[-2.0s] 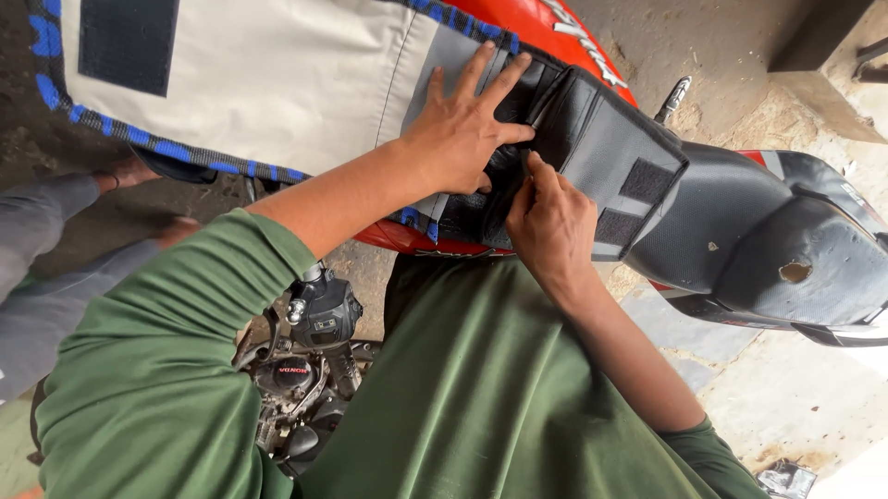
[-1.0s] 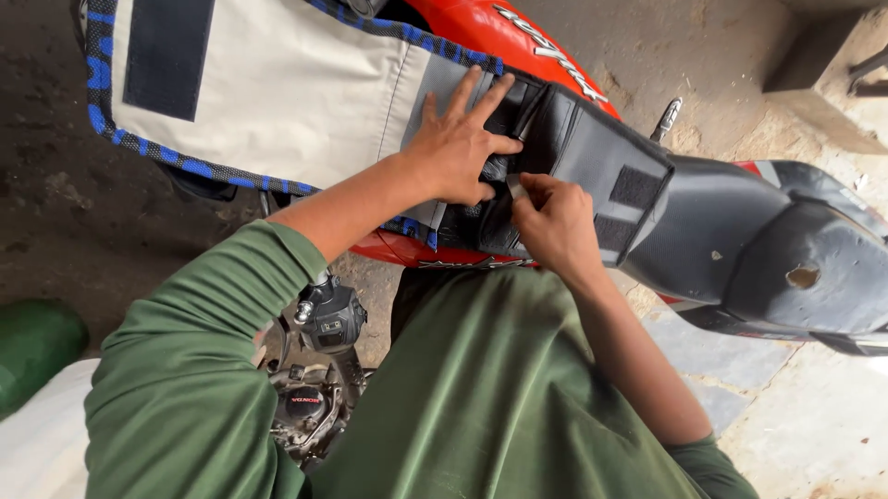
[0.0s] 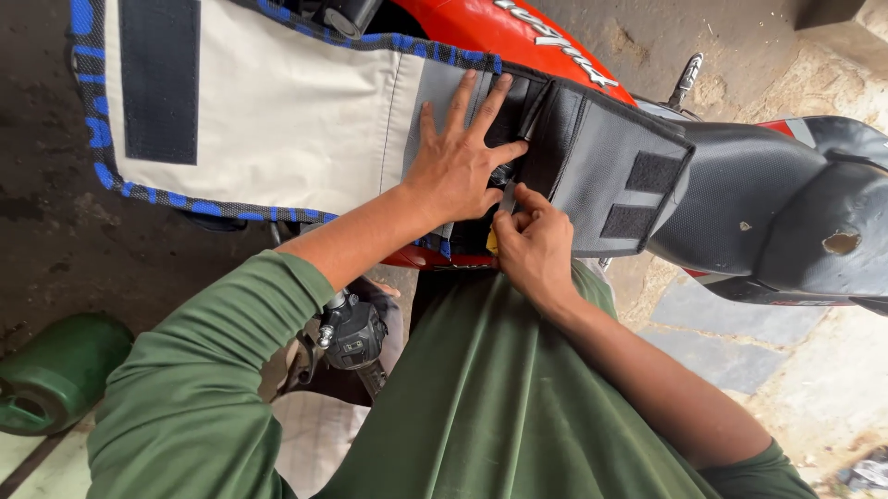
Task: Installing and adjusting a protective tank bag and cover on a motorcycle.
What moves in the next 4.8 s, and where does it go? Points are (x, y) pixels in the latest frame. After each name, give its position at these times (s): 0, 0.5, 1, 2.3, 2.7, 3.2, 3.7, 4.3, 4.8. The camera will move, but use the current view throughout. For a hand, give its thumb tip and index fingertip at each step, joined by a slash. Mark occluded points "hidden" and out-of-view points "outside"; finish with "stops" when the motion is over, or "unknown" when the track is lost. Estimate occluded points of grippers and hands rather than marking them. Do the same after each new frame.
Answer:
black, blue and grey tank bag: (430, 152) (430, 152) (430, 152) (536, 132) (509, 116) (496, 106) (495, 110) stops
blade with yellow handle: (501, 218) (612, 230) hidden hidden hidden (590, 153) (584, 175) stops
left hand: (499, 196)/(520, 151) (500, 198)/(521, 151) (580, 18)/outside unknown
right hand: (503, 212)/(517, 186) (612, 221)/(632, 175) (531, 242)/(522, 219) (654, 74)/(643, 75) (605, 91)/(608, 79) (604, 160)/(600, 144) (592, 185)/(583, 171) (595, 178)/(577, 167) (593, 180)/(576, 168)

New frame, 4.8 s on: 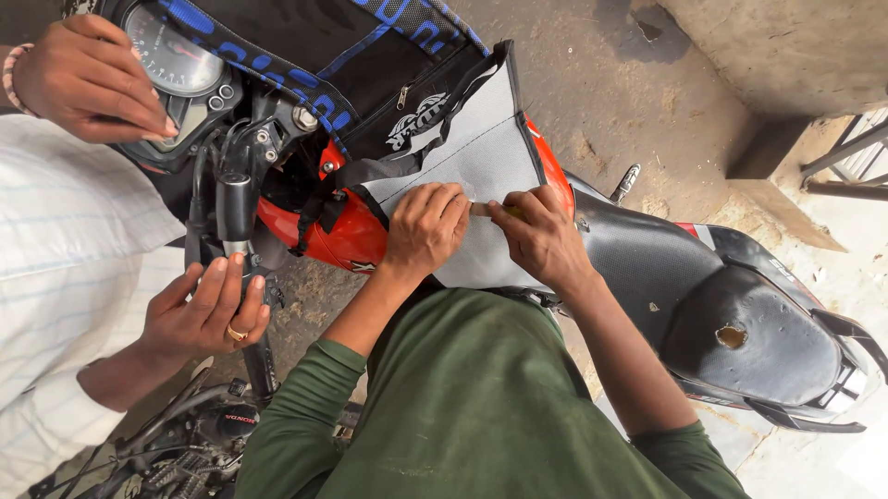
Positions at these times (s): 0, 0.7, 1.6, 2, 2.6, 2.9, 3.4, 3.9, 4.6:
blade with yellow handle: (491, 209) (493, 210) (496, 209) (486, 205) (488, 196) (494, 187) (474, 185) (477, 187) (492, 181)
right hand: (503, 221)/(489, 205) (505, 218)/(488, 202) (503, 219)/(483, 198) (495, 217)/(480, 196) (504, 213)/(480, 190) (508, 201)/(483, 186) (501, 191)/(477, 182) (495, 191)/(481, 183) (483, 190)/(486, 156)

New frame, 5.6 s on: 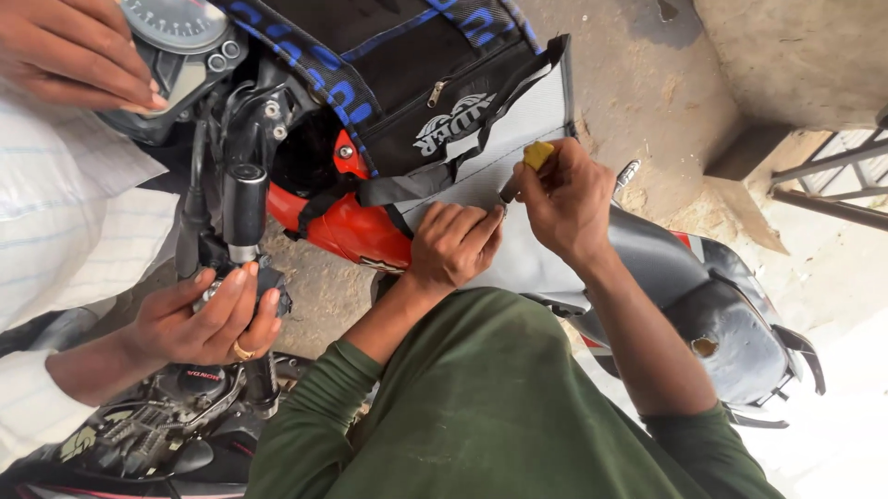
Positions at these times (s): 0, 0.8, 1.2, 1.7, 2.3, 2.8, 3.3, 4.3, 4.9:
black, blue and grey tank bag: (483, 152) (485, 156) (482, 157) (488, 164) (470, 169) (582, 243) (646, 234) (557, 139) (478, 119)
blade with yellow handle: (526, 169) (527, 184) (523, 173) (606, 162) (504, 109) outside outside (612, 271) (592, 260)
left hand: (499, 220)/(499, 207) (499, 220)/(493, 213) (501, 222)/(495, 216) (502, 227)/(496, 219) (427, 219)/(395, 197) (520, 214)/(517, 197) outside (498, 214)/(464, 151) (421, 232)/(377, 191)
right hand: (519, 168)/(531, 168) (516, 181)/(532, 180) (517, 170)/(533, 169) (592, 166)/(590, 153) (499, 118)/(491, 103) (859, 124)/outside (842, 249)/outside (580, 251)/(592, 250) (561, 252)/(568, 238)

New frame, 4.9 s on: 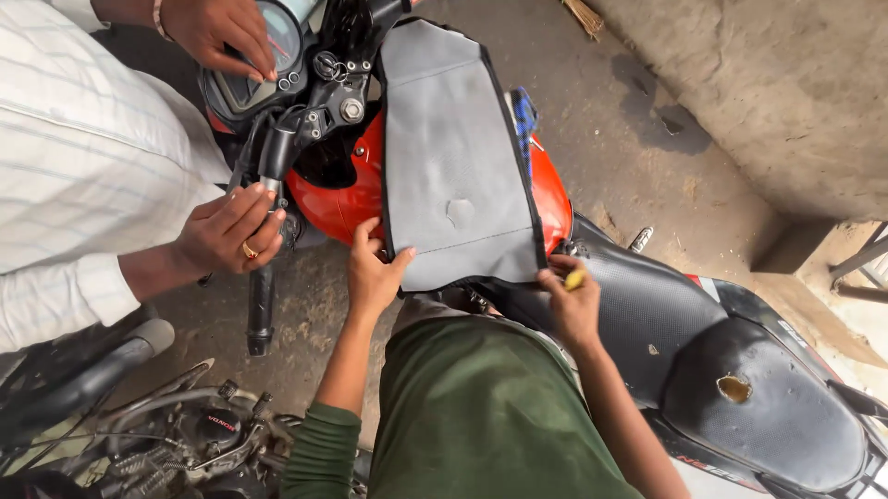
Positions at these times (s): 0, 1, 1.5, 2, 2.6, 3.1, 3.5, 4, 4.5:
black, blue and grey tank bag: (455, 159) (449, 154) (445, 152) (445, 153) (446, 153) (448, 151) (447, 154) (454, 157) (470, 148)
blade with yellow handle: (573, 279) (510, 183) (497, 184) (494, 186) (492, 190) (491, 198) (492, 207) (490, 212) (508, 220)
left hand: (413, 251)/(379, 220) (461, 200)/(454, 194) (458, 204)/(453, 202) (461, 209)/(456, 207) (462, 212)/(459, 211) (465, 214)/(463, 213) (461, 216)/(461, 215) (462, 219)/(461, 219) (484, 218)/(479, 212)
right hand: (543, 272)/(549, 262) (512, 180)/(500, 174) (494, 184)/(497, 182) (492, 188)/(493, 182) (491, 191)/(491, 187) (485, 201)/(485, 196) (493, 209)/(490, 202) (487, 214)/(487, 207) (508, 223)/(505, 211)

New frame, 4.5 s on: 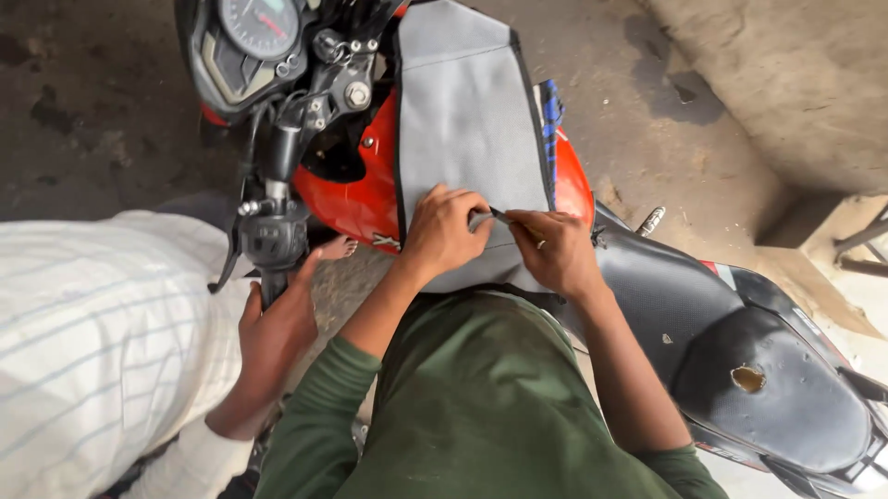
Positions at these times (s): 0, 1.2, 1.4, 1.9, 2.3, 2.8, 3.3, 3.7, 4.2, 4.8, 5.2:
black, blue and grey tank bag: (469, 148) (472, 144) (474, 141) (472, 143) (472, 146) (478, 147) (485, 145) (485, 142) (485, 143) (486, 137) (493, 128)
blade with yellow handle: (513, 225) (499, 235) (499, 236) (495, 240) (492, 248) (495, 246) (491, 246) (487, 262) (494, 256) (502, 248) (502, 241)
right hand: (514, 228)/(510, 215) (502, 244)/(504, 235) (504, 245)/(507, 239) (496, 246)/(500, 240) (497, 260)/(497, 249) (499, 253)/(502, 244) (493, 252)/(499, 245) (489, 266)/(496, 258) (497, 271)/(501, 258) (505, 258)/(506, 251) (508, 241)/(509, 237)

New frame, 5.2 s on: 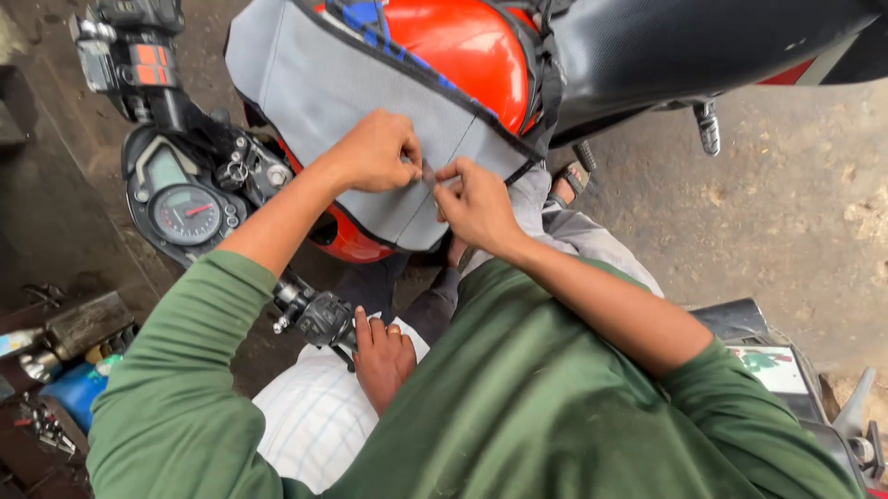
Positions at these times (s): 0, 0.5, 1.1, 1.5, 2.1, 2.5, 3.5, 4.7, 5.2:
black, blue and grey tank bag: (368, 114) (387, 108) (382, 101) (399, 144) (399, 144) (409, 167) (419, 101) (403, 146) (393, 150)
blade with yellow handle: (436, 190) (454, 199) (434, 204) (522, 237) outside (838, 23) hidden (703, 93) (703, 93)
left hand: (415, 174)/(413, 167) (432, 166)/(430, 158) (437, 159)/(437, 151) (450, 124)/(453, 121) (662, 273)/(659, 198) (505, 239)/(481, 224) (251, 192)/(275, 203) (384, 153)/(419, 162) (328, 192)/(313, 178)
right hand: (436, 187)/(443, 179) (446, 181)/(454, 177) (442, 193)/(448, 183) (544, 219)/(546, 203) outside (854, 3)/outside outside (504, 126)/(496, 75) (533, 120)/(526, 67)

